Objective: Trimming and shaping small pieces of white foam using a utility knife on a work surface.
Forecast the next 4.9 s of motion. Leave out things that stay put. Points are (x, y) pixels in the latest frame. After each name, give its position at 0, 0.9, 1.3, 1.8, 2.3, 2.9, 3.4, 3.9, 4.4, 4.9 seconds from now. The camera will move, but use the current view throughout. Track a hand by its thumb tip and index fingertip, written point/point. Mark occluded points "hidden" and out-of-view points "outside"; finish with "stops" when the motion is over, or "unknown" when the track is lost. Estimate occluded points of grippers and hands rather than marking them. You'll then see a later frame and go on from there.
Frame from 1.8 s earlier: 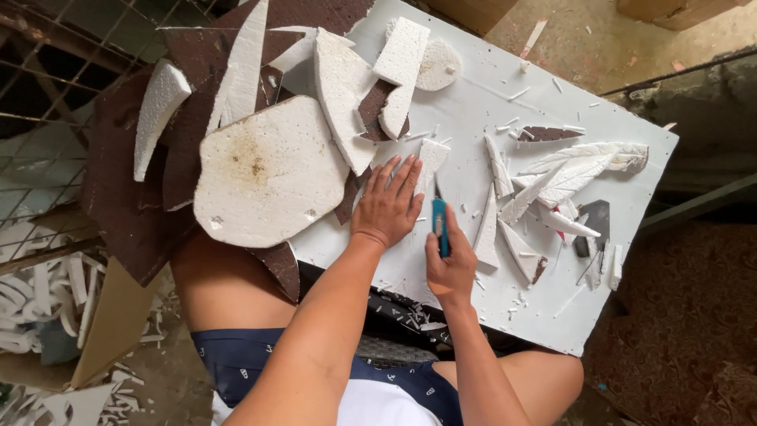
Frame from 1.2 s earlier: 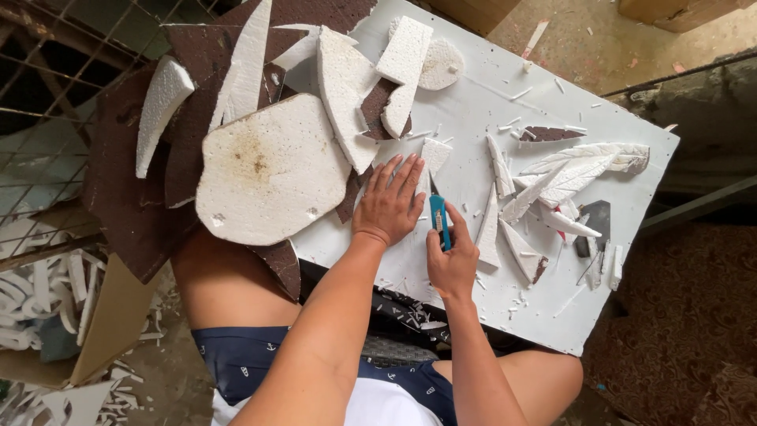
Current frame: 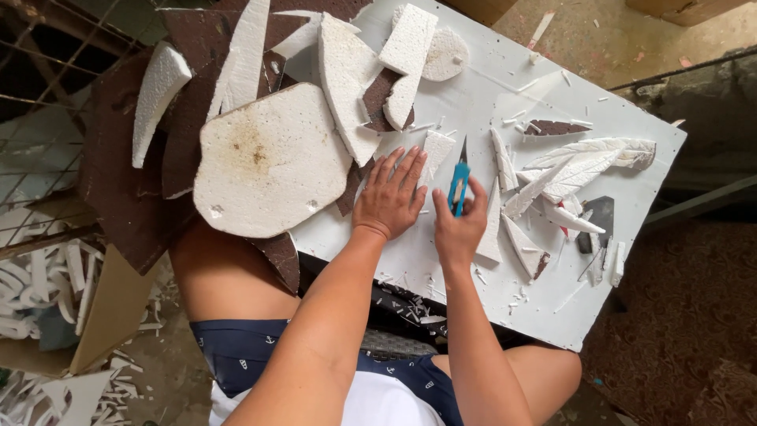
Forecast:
blue utility knife: (459, 183) (449, 200) (446, 197) (444, 192) (444, 205) (450, 190) (448, 190) (446, 187) (463, 182) (452, 193)
right hand: (440, 192)/(470, 178) (441, 209)/(456, 184) (439, 206)/(451, 181) (441, 206)/(449, 182) (441, 221)/(451, 196) (447, 204)/(458, 180) (445, 204)/(456, 180) (445, 202)/(453, 178) (449, 192)/(474, 167) (450, 203)/(459, 181)

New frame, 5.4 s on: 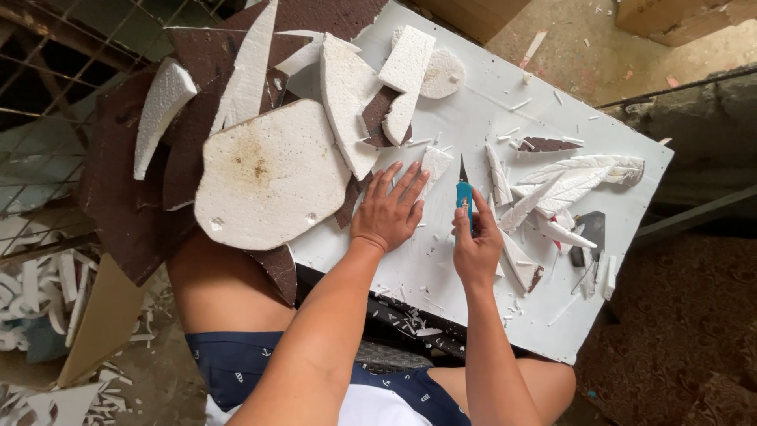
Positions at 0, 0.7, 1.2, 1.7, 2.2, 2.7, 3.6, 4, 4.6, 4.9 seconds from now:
blue utility knife: (464, 200) (446, 209) (469, 202) (475, 150) (454, 199) (453, 199) (456, 201) (457, 201) (482, 190) (460, 151)
right hand: (461, 210)/(473, 188) (442, 219)/(454, 197) (464, 209)/(479, 188) (461, 153)/(488, 132) (449, 210)/(458, 183) (451, 212)/(457, 187) (455, 213)/(464, 185) (455, 213)/(464, 185) (474, 200)/(492, 175) (445, 165)/(466, 143)

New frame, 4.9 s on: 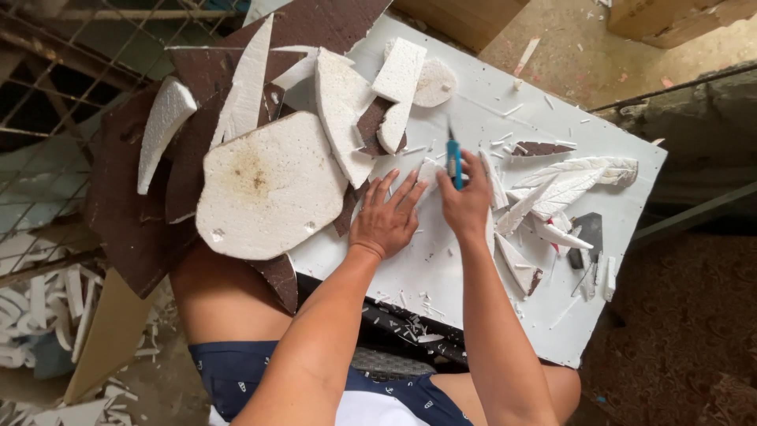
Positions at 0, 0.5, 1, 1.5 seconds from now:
blue utility knife: (454, 159) (560, 255) (580, 386) (538, 339)
small tapered white foam piece: (431, 178) (509, 242) (535, 359) (518, 301)
left hand: (413, 211)/(426, 183) (421, 216)/(421, 185) (465, 198)/(463, 157) (429, 311)/(438, 296)
right hand: (440, 172)/(460, 151) (535, 250)/(567, 238) (564, 380)/(576, 359) (530, 329)/(534, 328)

